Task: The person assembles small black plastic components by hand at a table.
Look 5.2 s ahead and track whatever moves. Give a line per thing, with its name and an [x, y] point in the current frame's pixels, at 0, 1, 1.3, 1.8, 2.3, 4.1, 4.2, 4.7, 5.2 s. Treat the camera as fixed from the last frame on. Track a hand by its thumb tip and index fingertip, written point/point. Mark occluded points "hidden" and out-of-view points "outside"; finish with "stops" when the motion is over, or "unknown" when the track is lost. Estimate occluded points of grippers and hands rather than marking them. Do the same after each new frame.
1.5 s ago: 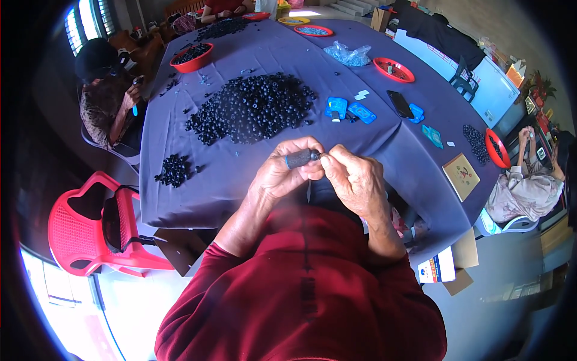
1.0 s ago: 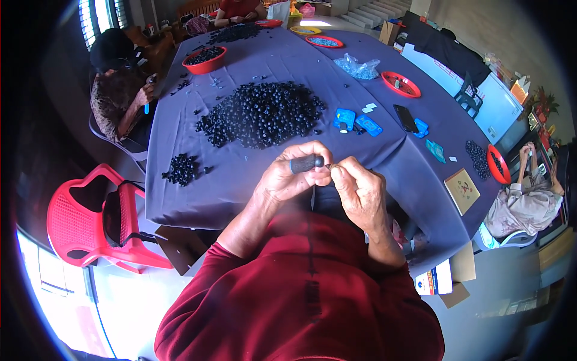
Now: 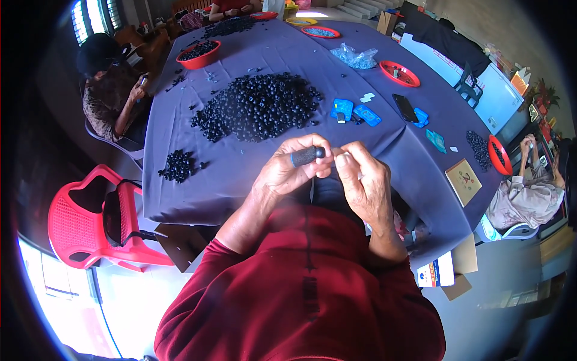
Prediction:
small metal trimming blade: [337, 153] [340, 156] [334, 157] [335, 158] [334, 157] [332, 160] [333, 159] [329, 164] [331, 158]
left hand: [312, 150]/[329, 151] [315, 154]/[330, 156] [313, 156]/[330, 156] [315, 155]/[331, 156] [313, 153]/[329, 154] [312, 163]/[329, 161] [306, 162]/[328, 162] stops
right hand: [338, 155]/[341, 157] [341, 158]/[345, 159] [339, 161]/[343, 164] [340, 162]/[343, 164] [338, 161]/[340, 166] stops

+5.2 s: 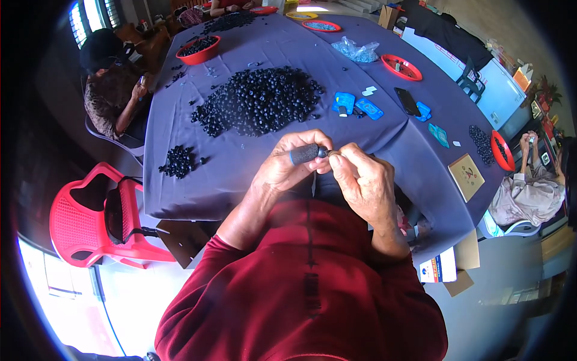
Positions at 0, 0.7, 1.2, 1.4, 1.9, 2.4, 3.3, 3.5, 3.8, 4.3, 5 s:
small metal trimming blade: [332, 152] [323, 156] [339, 152] [339, 150] [346, 141] [331, 142] [326, 143] [326, 145] stops
small round black plastic component: hidden hidden hidden hidden hidden hidden hidden [279, 128] [313, 143] [318, 146] [319, 146]
left hand: [307, 154]/[328, 155] [308, 147]/[325, 151] [315, 155]/[330, 154] [321, 154]/[333, 152] [268, 148]/[272, 138] [206, 163]/[206, 152] [225, 123]/[226, 121] [268, 127]/[276, 123] [299, 142]/[318, 142] [302, 146]/[323, 144] [307, 147]/[325, 145]
right hand: [337, 158]/[339, 162] [329, 161]/[337, 166] [335, 154]/[340, 157] [331, 155]/[342, 157] [347, 145]/[341, 147] [331, 146]/[330, 153] [327, 146]/[328, 154] [328, 148]/[328, 155] [333, 148]/[333, 155] stops

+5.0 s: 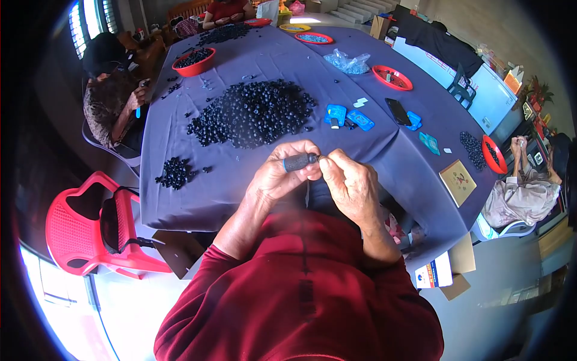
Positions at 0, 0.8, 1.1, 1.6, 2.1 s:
left hand: [300, 159]/[317, 157] [295, 161]/[315, 162] [298, 160]/[316, 161] [294, 164]/[302, 159] [198, 166]/[196, 161]

